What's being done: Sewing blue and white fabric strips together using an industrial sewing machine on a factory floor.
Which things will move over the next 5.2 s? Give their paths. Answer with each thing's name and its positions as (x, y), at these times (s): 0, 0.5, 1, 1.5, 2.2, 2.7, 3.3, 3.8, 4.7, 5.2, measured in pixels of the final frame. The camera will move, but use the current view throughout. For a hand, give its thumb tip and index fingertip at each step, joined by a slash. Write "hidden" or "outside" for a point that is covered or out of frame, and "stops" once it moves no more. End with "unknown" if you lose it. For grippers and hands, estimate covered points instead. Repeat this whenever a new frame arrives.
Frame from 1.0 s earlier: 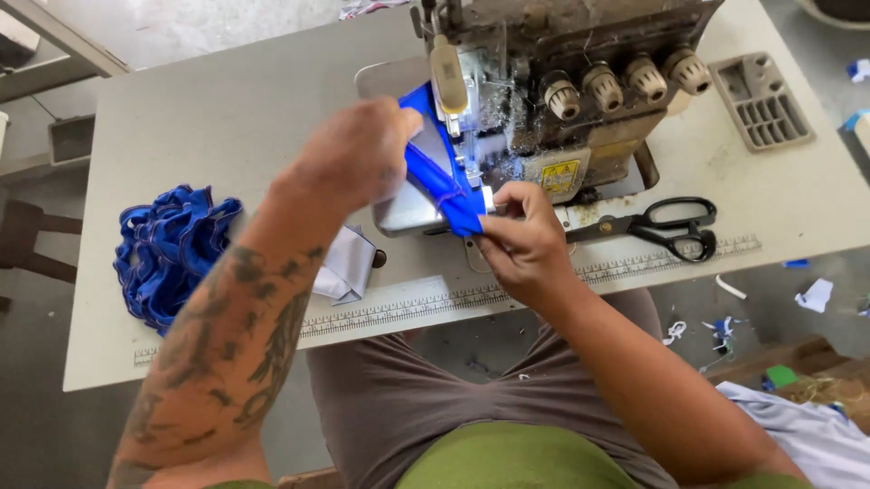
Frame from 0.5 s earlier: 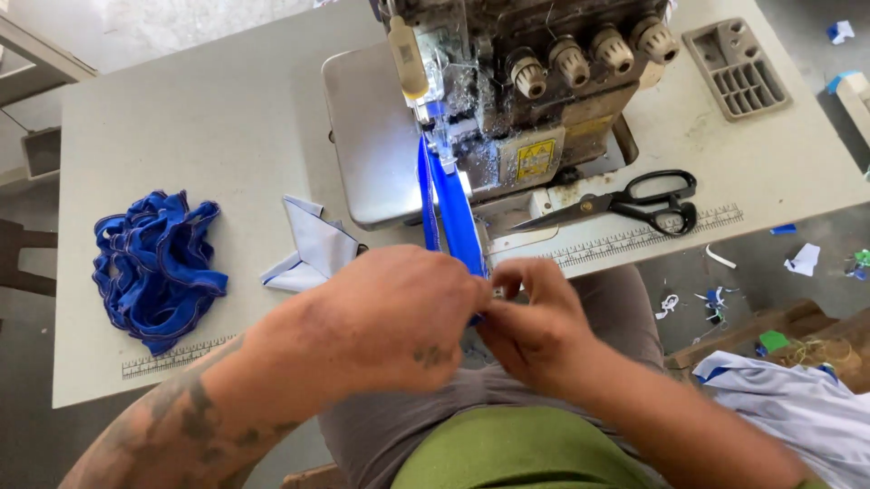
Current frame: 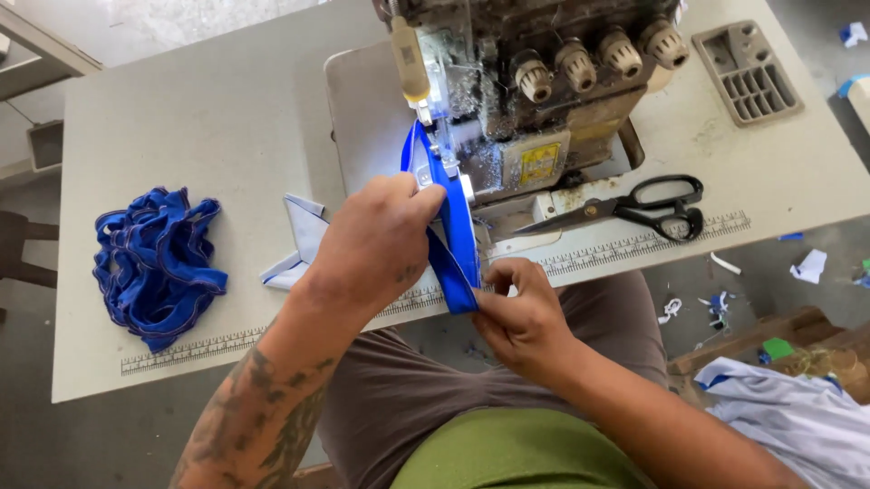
blue fabric band: (453, 234) (440, 189) (453, 222) (412, 157) (451, 221) (435, 212) (450, 241) (432, 196) (454, 257) (453, 246)
left hand: (417, 223)/(425, 217) (416, 246)/(390, 244) (422, 294)/(417, 315) (490, 213)/(484, 221) (437, 190)/(435, 187) (413, 131)/(407, 110) (402, 131)/(403, 131) (366, 94)/(392, 80) (409, 140)/(413, 135) (394, 122)/(393, 113)
right hand: (466, 301)/(460, 294) (461, 250)/(442, 238) (474, 306)/(443, 291) (475, 304)/(473, 310) (460, 300)/(443, 301) (449, 286)/(457, 300) (481, 345)/(474, 366) (456, 275)/(451, 296) (473, 366)/(464, 385) (479, 361)/(472, 391)

